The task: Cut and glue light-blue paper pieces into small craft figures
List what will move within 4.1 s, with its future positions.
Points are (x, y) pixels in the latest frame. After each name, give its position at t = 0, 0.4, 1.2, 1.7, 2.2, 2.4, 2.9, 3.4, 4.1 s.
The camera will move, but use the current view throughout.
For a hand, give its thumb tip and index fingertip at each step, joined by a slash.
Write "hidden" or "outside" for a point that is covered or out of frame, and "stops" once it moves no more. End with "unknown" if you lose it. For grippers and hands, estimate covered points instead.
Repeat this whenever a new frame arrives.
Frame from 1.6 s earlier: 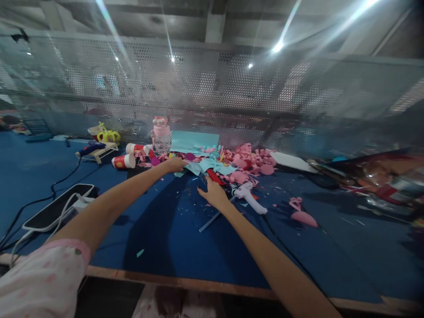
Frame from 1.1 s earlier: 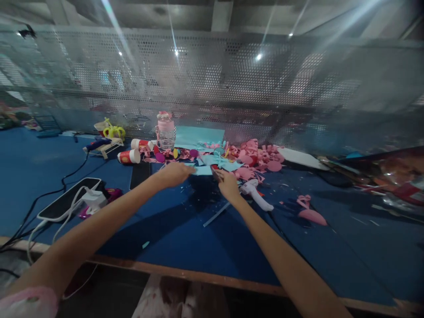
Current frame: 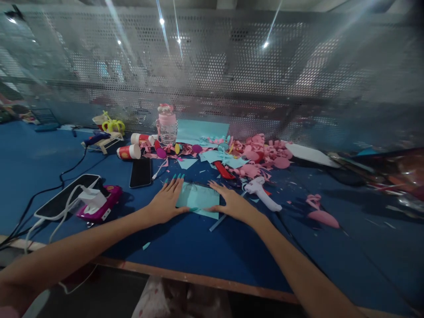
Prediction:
light-blue paper sheet: (199, 200) (199, 197) (197, 196) (195, 183) (198, 197) (198, 194) (200, 197) (200, 198) (194, 197)
clear plastic ruler: (197, 188) (196, 175) (216, 167) (217, 166) (215, 159) (200, 167) (198, 188) (200, 194) (198, 201)
translucent hot glue stick: (218, 223) (218, 223) (218, 223) (218, 223) (218, 223) (218, 223) (218, 223) (242, 222) (238, 221)
left hand: (189, 208)/(184, 180) (192, 212)/(192, 175) (186, 192)/(186, 170) (183, 181)/(184, 174) (184, 214)/(191, 190) (186, 221)/(197, 207) (188, 214)/(200, 195) (188, 211)/(202, 198) (173, 203)/(193, 199)
right hand: (209, 207)/(207, 181) (218, 190)/(210, 179) (227, 179)/(222, 172) (230, 178)/(226, 171) (235, 178)/(228, 169) (230, 184)/(216, 175) (222, 187)/(219, 190) (231, 181)/(240, 189) (226, 165)/(228, 167)

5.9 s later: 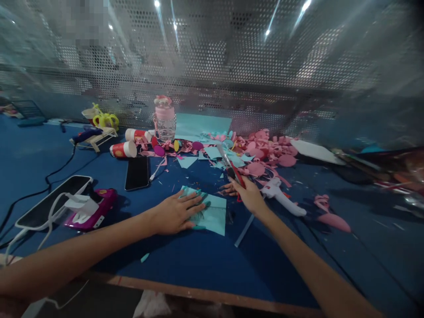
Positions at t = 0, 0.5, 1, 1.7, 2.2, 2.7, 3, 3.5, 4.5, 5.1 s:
clear plastic ruler: (204, 210) (201, 207) (201, 202) (200, 201) stops
red utility knife: (231, 168) (230, 172) (236, 167) (234, 166) (241, 164) (241, 163) (234, 165) (235, 165) (231, 167) (241, 162)
translucent hot glue stick: (244, 230) (244, 230) (244, 230) (244, 230) (244, 230) (244, 230) (244, 230) (244, 230) (253, 233) (244, 227)
left hand: (195, 227)/(206, 206) (200, 232)/(208, 208) (205, 244)/(215, 207) unknown
right hand: (230, 179)/(229, 178) (228, 182)/(225, 180) (233, 178)/(230, 175) (231, 178)/(227, 173) (237, 176)/(234, 173) (237, 175)/(235, 177) (231, 177)/(231, 180) (232, 176)/(233, 180) (235, 176)/(234, 166) (245, 171)/(245, 162)

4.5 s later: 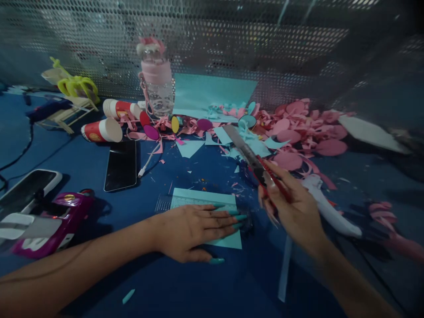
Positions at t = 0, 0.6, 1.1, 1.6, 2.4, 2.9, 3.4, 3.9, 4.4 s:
red utility knife: (258, 165) (278, 159) (273, 161) (261, 172) (226, 197) (208, 197) (209, 194) (214, 198) (228, 203)
translucent hot glue stick: (286, 268) (271, 250) stops
right hand: (266, 181)/(262, 161) (285, 175)/(282, 158) (282, 174)/(277, 161) (271, 183)/(265, 167) (240, 204)/(227, 189) (227, 201)/(209, 189) (225, 201)/(205, 191) (228, 200)/(209, 191) (240, 203)/(220, 193)

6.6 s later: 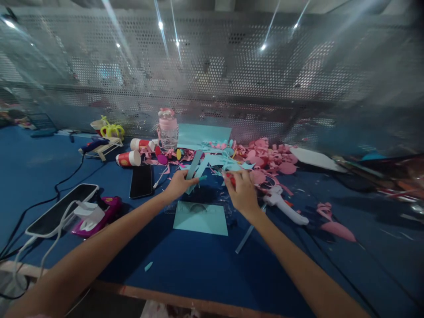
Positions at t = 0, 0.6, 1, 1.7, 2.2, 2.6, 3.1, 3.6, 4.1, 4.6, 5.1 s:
light-blue paper strip: (198, 172) (210, 180) (206, 182) (206, 180) (205, 179) (200, 182) (201, 181) (201, 183) (200, 182) (203, 182) (208, 180)
left hand: (201, 179)/(197, 181) (200, 180)/(203, 182) (202, 184)/(206, 189) (202, 185)/(201, 196) (201, 183)/(200, 195) (201, 184)/(201, 189) (201, 182)/(200, 188) (202, 183)/(199, 185) (201, 182)/(198, 184) (196, 178)/(196, 183) (193, 177)/(194, 182)
right hand: (223, 176)/(223, 172) (221, 171)/(220, 172) (225, 169)/(221, 172) (206, 183)/(208, 186) (210, 186)/(213, 169) (206, 185)/(202, 184) (205, 183)/(206, 192) (205, 184)/(210, 179) (204, 183)/(206, 199) (207, 181)/(209, 194) (222, 175)/(220, 183)

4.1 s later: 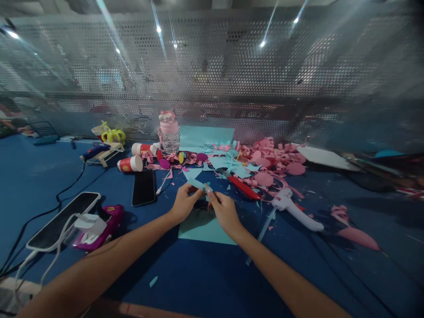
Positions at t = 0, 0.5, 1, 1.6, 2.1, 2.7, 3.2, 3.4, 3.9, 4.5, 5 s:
left hand: (205, 188)/(202, 190) (201, 184)/(201, 190) (197, 183)/(198, 188) (207, 196)/(206, 197) (207, 194)/(206, 197) (212, 199)/(205, 203) (214, 196)/(211, 196) (212, 195)/(211, 192) (211, 195)/(209, 197) (212, 194)/(209, 198) (210, 195)/(205, 198)
right hand: (209, 190)/(211, 207) (212, 188)/(215, 201) (228, 180)/(225, 188) (215, 186)/(217, 196) (221, 181)/(221, 195) (219, 184)/(221, 197) (215, 190)/(221, 201) (213, 188)/(221, 202) (216, 184)/(218, 197) stops

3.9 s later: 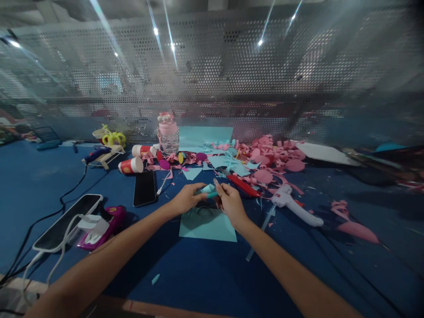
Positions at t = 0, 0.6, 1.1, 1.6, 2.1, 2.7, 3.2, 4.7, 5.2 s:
left hand: (210, 193)/(208, 195) (211, 192)/(208, 197) (209, 194)/(205, 197) (212, 194)/(210, 199) (205, 186)/(203, 196) (203, 185)/(200, 196) (203, 186)/(200, 194) (209, 190)/(201, 199) (206, 187)/(202, 197)
right hand: (214, 182)/(217, 195) (212, 184)/(216, 196) (211, 183)/(214, 196) (211, 185)/(215, 197) (209, 186)/(212, 199) stops

